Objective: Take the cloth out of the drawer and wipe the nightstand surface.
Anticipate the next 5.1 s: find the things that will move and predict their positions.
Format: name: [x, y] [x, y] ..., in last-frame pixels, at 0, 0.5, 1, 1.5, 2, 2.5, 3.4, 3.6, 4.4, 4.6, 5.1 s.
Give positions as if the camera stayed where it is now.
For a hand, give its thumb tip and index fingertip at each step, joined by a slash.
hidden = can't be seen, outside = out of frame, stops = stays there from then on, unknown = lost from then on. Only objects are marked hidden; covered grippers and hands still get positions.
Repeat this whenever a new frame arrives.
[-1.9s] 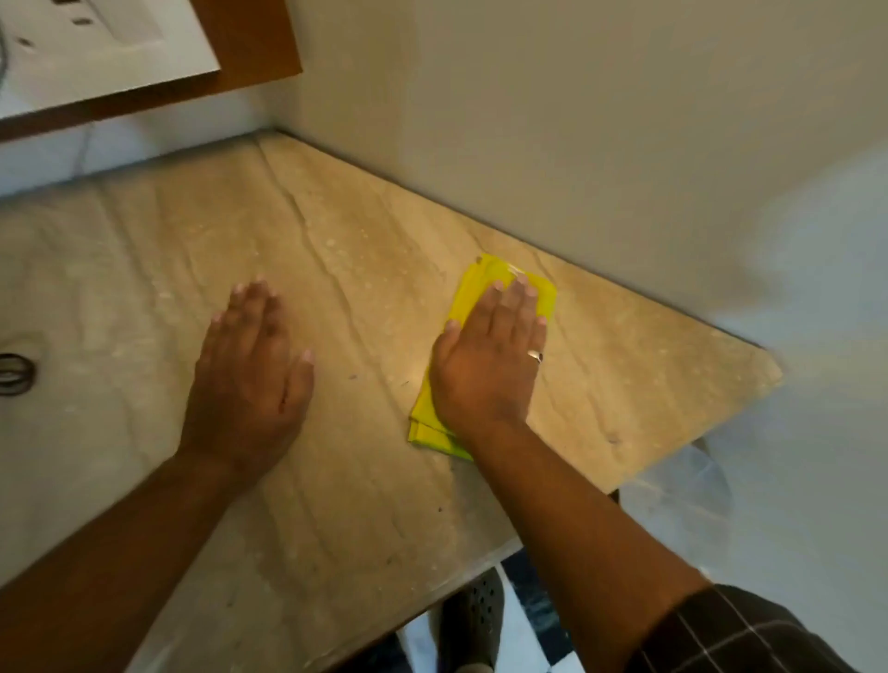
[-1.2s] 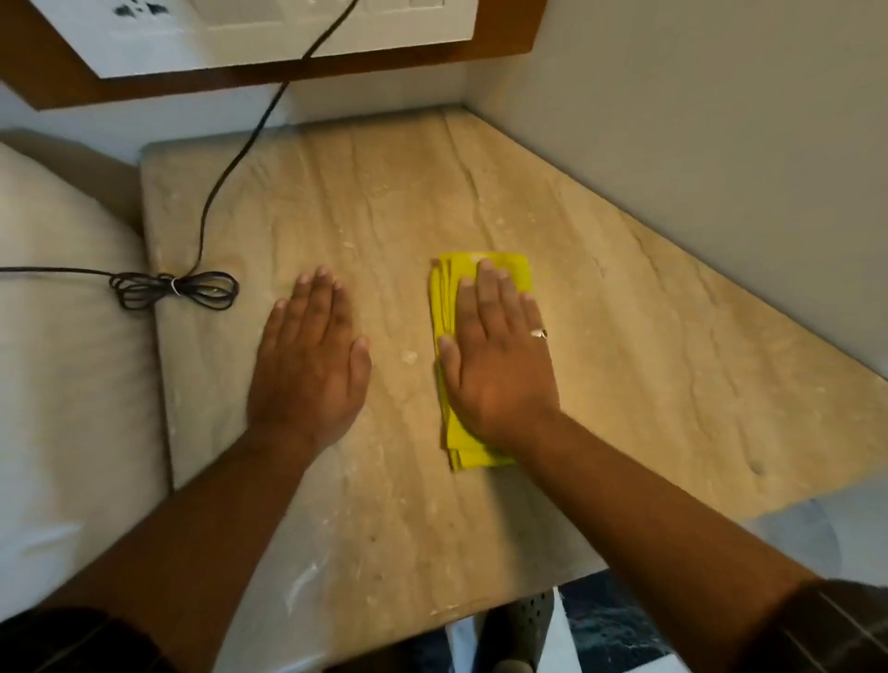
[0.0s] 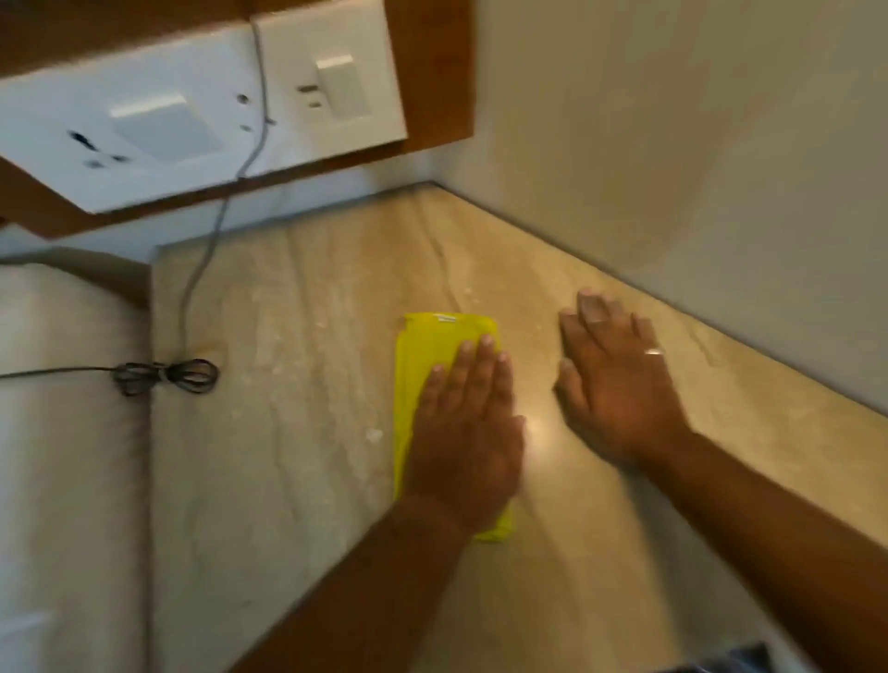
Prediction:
yellow cloth: [451, 420] [269, 343] [361, 294] [354, 269] [269, 283] [189, 299] [211, 434] [213, 519] [196, 651] [199, 655] [162, 415]
left hand: [516, 415]/[497, 358] [303, 325]/[270, 292] [405, 294]/[390, 250] [399, 277]/[379, 225] [307, 271]/[270, 224] [233, 280]/[193, 237] [264, 444]/[234, 377] [271, 544]/[232, 462] [252, 668]/[214, 568] outside/[230, 562] [198, 409]/[166, 347]
right hand: [564, 366]/[568, 322] [503, 316]/[515, 274] [501, 318]/[514, 271] [451, 291]/[474, 242] [443, 288]/[470, 239] [444, 297]/[472, 247] unknown

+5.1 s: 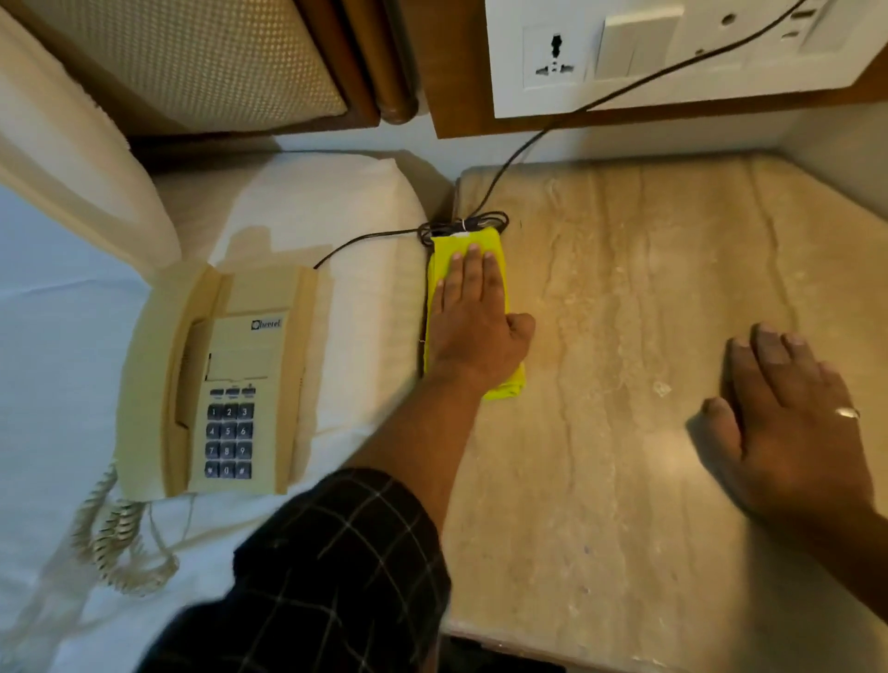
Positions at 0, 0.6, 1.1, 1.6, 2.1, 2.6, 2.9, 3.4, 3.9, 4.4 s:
yellow cloth: [473, 315] [474, 221] [472, 271] [458, 558] [615, 514] [638, 526] outside [833, 608] [718, 573] [711, 577]
left hand: [516, 317]/[483, 259] [516, 217]/[489, 170] [513, 281]/[484, 241] [513, 586]/[474, 488] [731, 553]/[665, 456] [510, 469]/[488, 411] [521, 471]/[498, 416] [526, 475]/[515, 415] stops
right hand: [708, 401]/[735, 345] [708, 394]/[739, 339] [712, 399]/[743, 338] [709, 400]/[740, 345] [827, 415]/[813, 407] [589, 549]/[590, 485] outside [778, 628]/[783, 553] [660, 577]/[666, 512] [640, 571]/[668, 512]

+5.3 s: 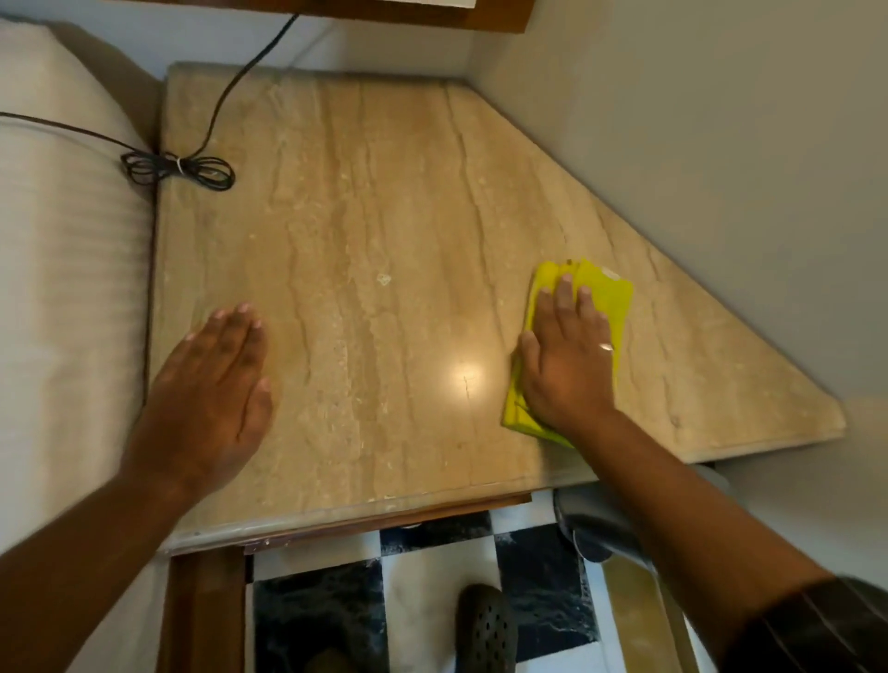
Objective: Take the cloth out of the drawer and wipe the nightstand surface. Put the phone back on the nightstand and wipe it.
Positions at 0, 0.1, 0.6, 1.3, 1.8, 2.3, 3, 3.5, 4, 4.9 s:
yellow cloth: [569, 352] [532, 339] [541, 344] [547, 330] [547, 330] [547, 330] [547, 330] [536, 356] [507, 320] [368, 223]
beige corded telephone: outside outside outside outside outside [278, 271] [319, 246] [315, 248] [321, 247] [325, 245]
left hand: [265, 381]/[254, 330] [267, 382]/[256, 331] [268, 380]/[255, 336] outside outside [150, 166]/[148, 207] [260, 152]/[244, 189] [255, 163]/[245, 198] [256, 158]/[243, 190] [261, 156]/[240, 191]
right hand: [525, 334]/[542, 297] [489, 333]/[498, 291] [505, 350]/[504, 307] outside/[28, 206] outside [305, 172]/[297, 197] [368, 174]/[363, 201] [496, 319]/[539, 278] [505, 265]/[513, 244] [325, 199]/[318, 166]

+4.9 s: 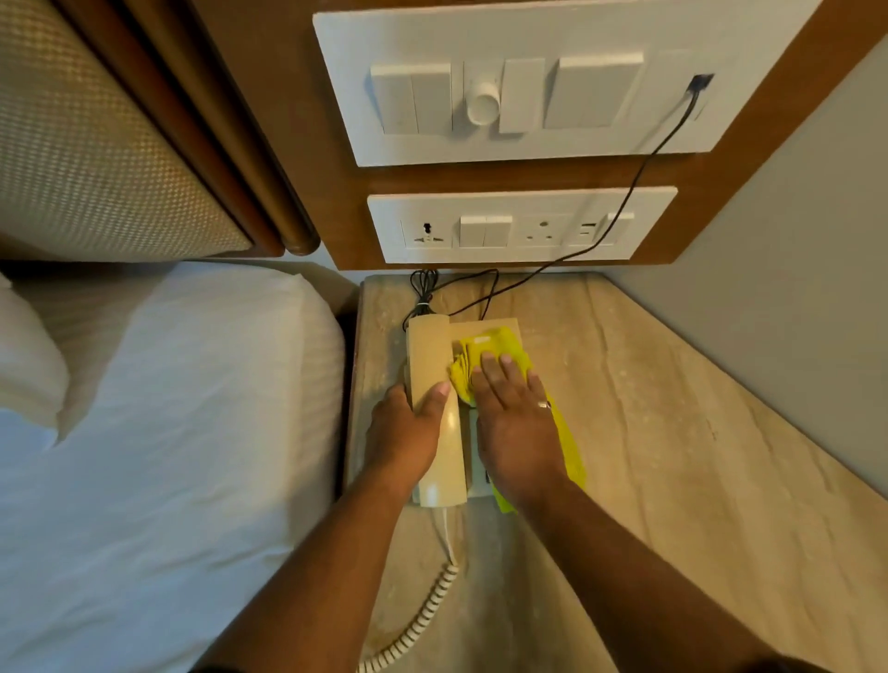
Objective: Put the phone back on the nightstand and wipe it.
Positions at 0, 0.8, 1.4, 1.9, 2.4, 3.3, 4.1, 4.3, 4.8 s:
yellow cloth: [516, 413] [462, 399] [521, 419] [510, 365] [518, 387] [621, 437] [822, 578] [840, 590] [826, 579]
beige corded telephone: [469, 412] [469, 416] [472, 407] [466, 394] [472, 398] stops
left hand: [441, 377]/[414, 387] [443, 448]/[434, 418] [449, 456]/[416, 393] [456, 401]/[437, 352] [462, 409]/[445, 354] [459, 401]/[451, 346] [495, 539]/[483, 463] [538, 584]/[516, 508] outside/[339, 566]
right hand: [490, 413]/[482, 376] [439, 438]/[410, 388] [483, 448]/[478, 396] [466, 365]/[472, 332] [481, 403]/[489, 362] [615, 446]/[623, 393] [778, 566]/[800, 539] [731, 540]/[760, 514] [445, 634]/[476, 547]

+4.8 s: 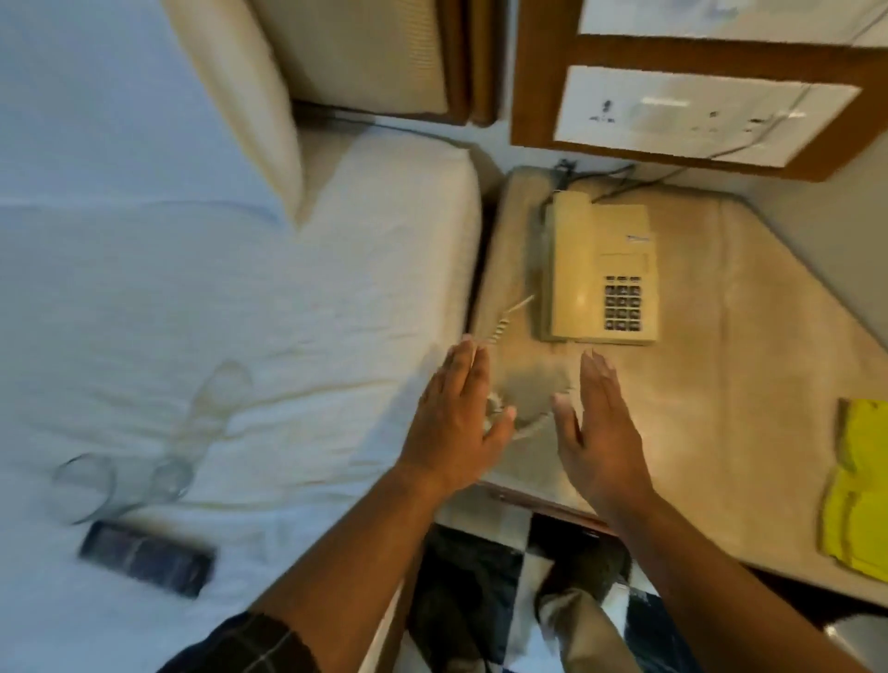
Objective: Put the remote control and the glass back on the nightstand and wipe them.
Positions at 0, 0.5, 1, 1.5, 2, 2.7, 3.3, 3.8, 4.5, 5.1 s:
yellow cloth: [860, 488] [860, 488] [860, 488] [860, 488] [860, 488] [860, 488] [860, 488] [855, 486] [667, 419] [666, 430]
black remote control: [147, 559] [147, 559] [155, 563] [157, 558] [392, 453] [650, 424] [671, 393] [676, 392] [676, 396] [667, 393]
clear drinking glass: [119, 486] [119, 486] [107, 484] [123, 454] [510, 352] [787, 337] [801, 322] stops
left hand: [514, 407]/[482, 343] [12, 570]/[16, 528] [99, 591]/[109, 535] [125, 588]/[121, 557] [411, 475]/[389, 466] [684, 430]/[647, 418] [697, 394]/[650, 381] [697, 424]/[632, 381] [645, 440]/[631, 413] [626, 433]/[617, 407]
right hand: [554, 394]/[583, 354] [133, 552]/[161, 446] [65, 544]/[67, 442] [63, 507]/[92, 429] [455, 382]/[507, 327] [760, 341]/[841, 304] [780, 327]/[853, 293] [836, 423]/outside [676, 418]/[651, 383] [650, 430]/[645, 389]

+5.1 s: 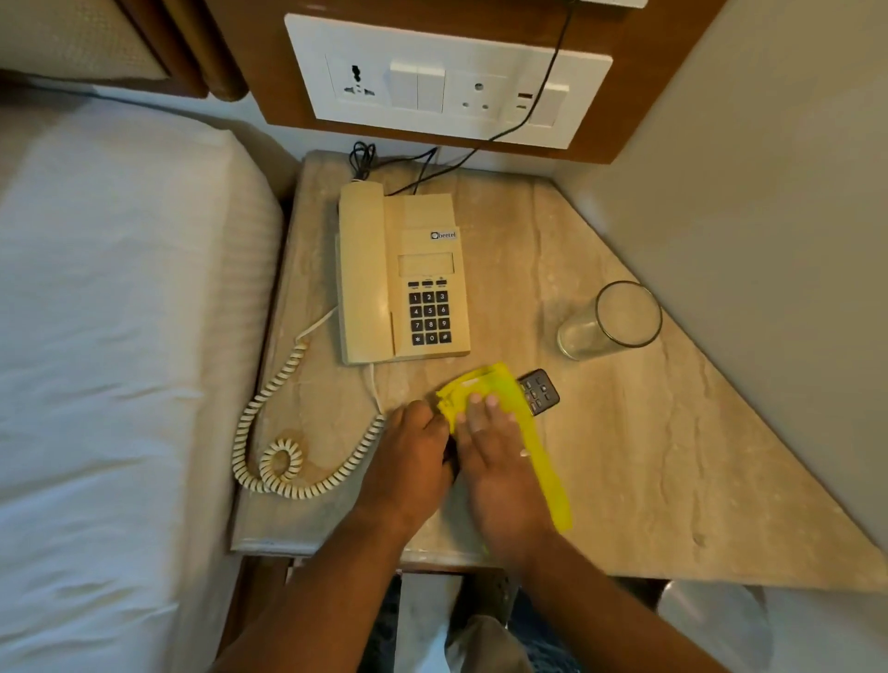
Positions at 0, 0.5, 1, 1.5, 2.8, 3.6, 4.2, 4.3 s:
yellow cloth: [506, 441] [518, 437] [528, 444] [580, 449] [612, 438] [610, 337] [606, 379] [601, 393]
black remote control: [486, 413] [475, 440] [476, 425] [489, 414] [626, 397] stops
clear drinking glass: [610, 321] [610, 321] [610, 321] [610, 321] [610, 321] [589, 354] [579, 346] [594, 345]
left hand: [455, 461]/[446, 431] [482, 498]/[444, 494] [444, 422]/[455, 389] [444, 442]/[433, 392] [660, 368]/[646, 243] [598, 328]/[593, 333] [576, 291]/[567, 322] [611, 313]/[582, 300]
right hand: [477, 455]/[468, 409] [515, 431]/[527, 381] [530, 455]/[537, 395] [581, 451]/[573, 412] [664, 421]/[653, 396] [641, 318]/[621, 304] [657, 311]/[643, 329] [648, 323]/[633, 335]

